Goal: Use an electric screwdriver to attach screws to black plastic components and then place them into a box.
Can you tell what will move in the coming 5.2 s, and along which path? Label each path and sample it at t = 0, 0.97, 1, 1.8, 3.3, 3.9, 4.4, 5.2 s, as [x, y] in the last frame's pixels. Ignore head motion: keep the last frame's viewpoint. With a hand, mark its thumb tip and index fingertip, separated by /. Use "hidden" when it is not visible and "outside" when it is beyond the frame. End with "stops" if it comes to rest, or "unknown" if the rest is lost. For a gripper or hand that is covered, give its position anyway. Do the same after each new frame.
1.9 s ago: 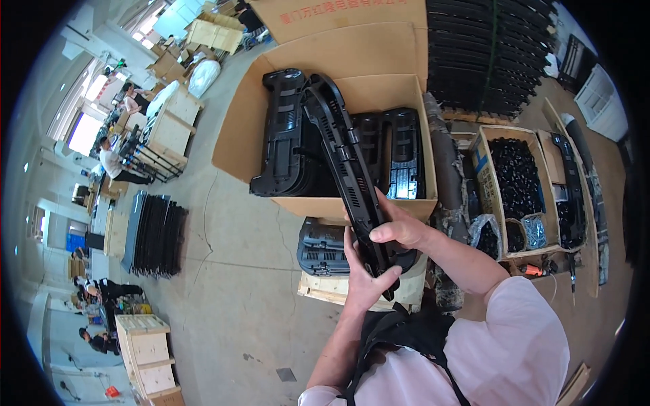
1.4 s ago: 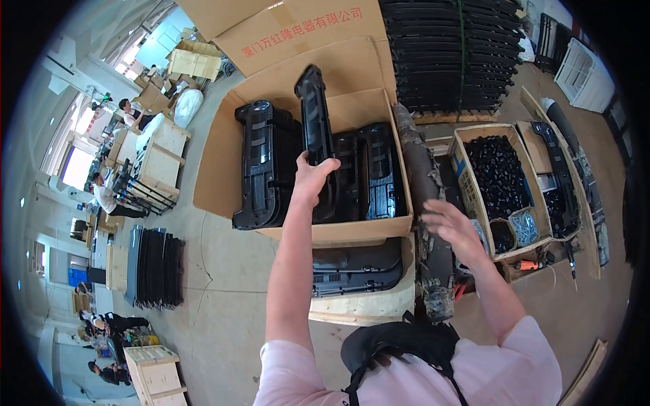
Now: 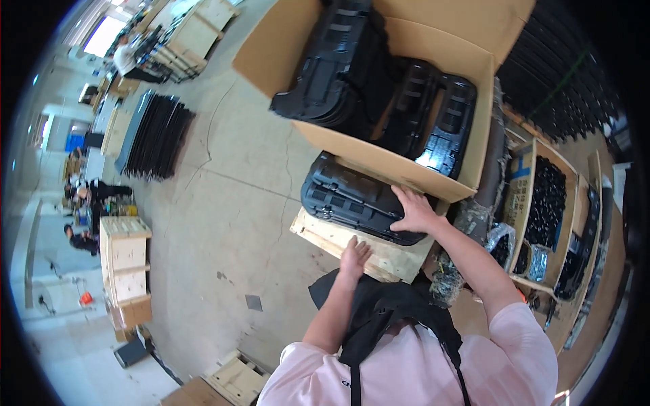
thick stack of black plastic covers: [363, 203] [359, 210] [356, 209] [341, 224] [439, 152] [450, 97] [448, 111] [457, 107]
left hand: [353, 235]/[357, 237] [372, 217]/[378, 221] [369, 219]/[376, 223] [323, 247]/[341, 236] [436, 167]/[419, 133] [448, 85]/[450, 99] [444, 113]/[429, 117] [457, 107]/[449, 110]
right hand: [397, 228]/[398, 187] [386, 215]/[391, 209] [384, 216]/[388, 210] [385, 228]/[370, 228] [448, 180]/[461, 145] [452, 101]/[474, 97] [452, 115]/[476, 104] [453, 132]/[473, 111]

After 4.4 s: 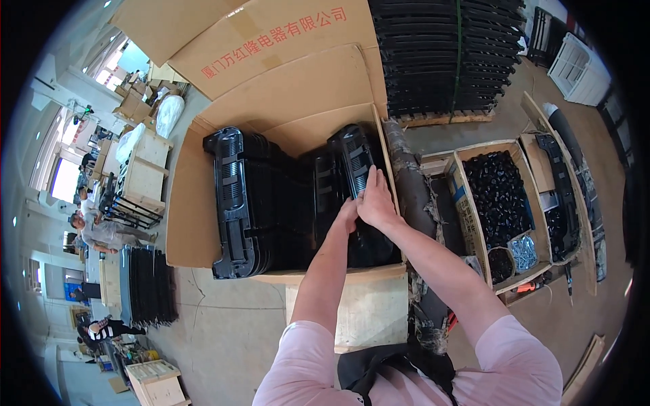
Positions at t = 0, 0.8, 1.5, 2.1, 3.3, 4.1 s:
thick stack of black plastic covers: [364, 188] [365, 182] [366, 192] [380, 199] stops
left hand: [362, 190]/[354, 197] [367, 183]/[364, 186] [330, 202]/[303, 198] [351, 219]/[316, 193] [381, 249]/[370, 231] [371, 306]/[364, 295]
right hand: [364, 195]/[382, 168] [371, 212]/[380, 179] [343, 234]/[354, 210] [374, 242]/[375, 218] [427, 273]/[419, 259] [491, 307]/[491, 289]

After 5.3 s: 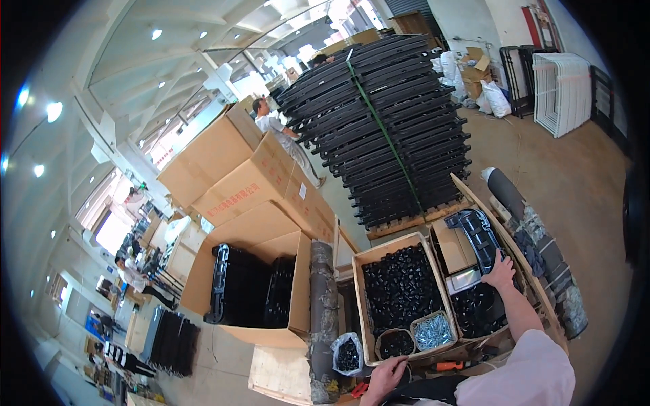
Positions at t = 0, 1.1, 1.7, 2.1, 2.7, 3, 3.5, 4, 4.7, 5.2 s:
black vented plastic cover: [485, 252] [406, 326] [401, 326] [394, 300] [391, 264] [387, 266] [386, 264] stops
black vented plastic cover: hidden [406, 331] [402, 330] [397, 304] stops
left hand: [405, 363]/[405, 357] [366, 325]/[382, 313] [372, 331]/[389, 318] [384, 349]/[394, 344] [377, 377]/[383, 374] [392, 375]/[393, 372] [407, 365]/[403, 360] [404, 370]/[399, 364] [401, 375]/[396, 368] [406, 373]/[402, 366]
right hand: [484, 282]/[500, 249] [432, 311]/[424, 314] [417, 344]/[396, 314] [416, 314]/[389, 292] [407, 279]/[384, 258] [402, 292]/[385, 269] [408, 312]/[391, 290] [405, 277]/[394, 261] [408, 273]/[398, 258] [421, 314]/[403, 291]

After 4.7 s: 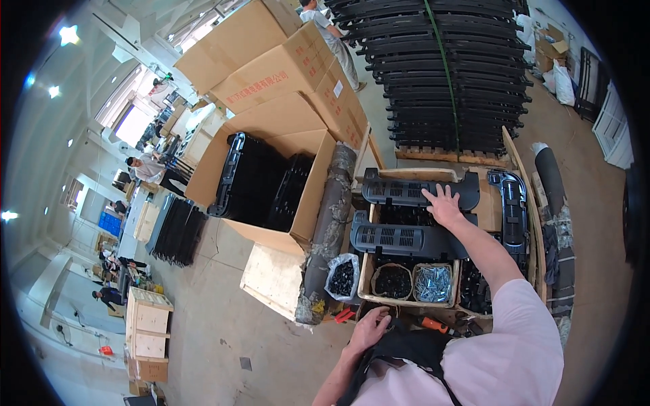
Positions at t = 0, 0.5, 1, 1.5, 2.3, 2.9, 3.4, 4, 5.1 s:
handful of small black clips: hidden hidden hidden hidden [399, 260] [374, 284] [397, 280] [398, 275] [402, 280]
handful of silver screws: hidden hidden hidden hidden hidden [427, 279] [433, 275] [439, 270] [423, 272]
left hand: [388, 318]/[386, 308] [394, 317]/[392, 308] [404, 273]/[403, 268] [413, 256]/[407, 248] [400, 243]/[401, 244] [372, 274]/[378, 271] [397, 270]/[400, 266] [398, 270]/[400, 267] [402, 280]/[403, 274]
right hand: [430, 209]/[425, 189] [430, 259]/[419, 226] [431, 254]/[431, 223] [439, 333]/[446, 320] [426, 330]/[431, 316] [427, 285]/[428, 273] [433, 284]/[432, 275] [438, 270]/[437, 269] [423, 272]/[418, 271]

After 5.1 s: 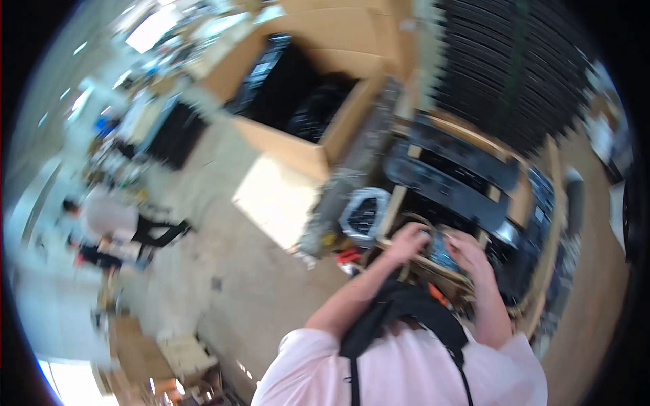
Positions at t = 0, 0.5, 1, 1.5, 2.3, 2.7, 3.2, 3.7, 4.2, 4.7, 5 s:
handful of small black clips: [424, 236] [425, 231] [427, 232] [426, 229] [426, 229] [422, 242] [414, 211] [408, 188] [408, 186] [404, 238] [417, 240]
handful of silver screws: [447, 236] [441, 240] [441, 233] [439, 229] [440, 228] [434, 239] [426, 214] [420, 192] [421, 189] [435, 227] [442, 236]
left hand: [425, 237]/[426, 231] [430, 236]/[430, 229] [431, 238]/[430, 231] [433, 236]/[430, 229] [434, 238]/[435, 229] [427, 245]/[424, 235] [416, 216]/[419, 206] [410, 193]/[413, 184] [408, 192]/[406, 183] [408, 223]/[412, 229] [423, 243]/[423, 237]
right hand: [448, 236]/[441, 234] [440, 230]/[437, 230] [443, 229]/[439, 229] [439, 227]/[440, 231] [442, 229]/[442, 231] [435, 244]/[435, 241] [425, 217]/[427, 215] [420, 193]/[422, 190] [418, 192]/[421, 189] [435, 210]/[430, 210] [445, 222]/[441, 221]

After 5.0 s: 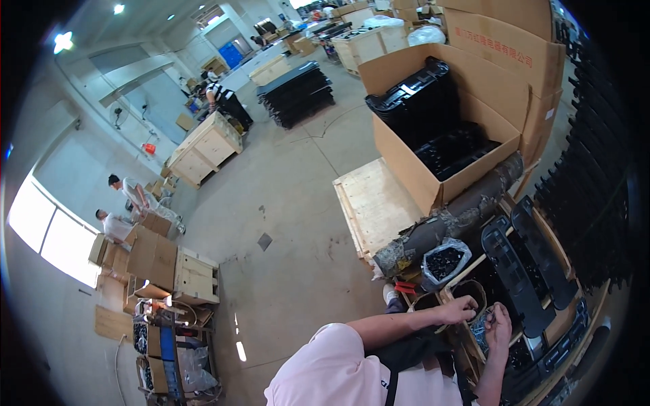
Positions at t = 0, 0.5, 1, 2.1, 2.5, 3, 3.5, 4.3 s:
handful of small black clips: [470, 309] [477, 312] [478, 309] [478, 310] [483, 318] [494, 323] [517, 314] [497, 305]
handful of silver screws: [491, 317] [488, 315] [490, 311] [488, 315] [494, 322] [502, 332] [521, 324] [514, 336]
left hand: [474, 314]/[476, 309] [480, 320]/[480, 316] [482, 314]/[482, 311] [481, 317]/[481, 310] [481, 326]/[484, 320] [491, 329]/[499, 321] [513, 320]/[521, 314] [500, 308]/[504, 307]
right hand: [500, 306]/[497, 304] [492, 307]/[492, 305] [494, 305]/[495, 306] [489, 312]/[487, 312] [491, 325]/[490, 325] [499, 332]/[501, 331] [520, 325]/[522, 325] [522, 331]/[519, 325]

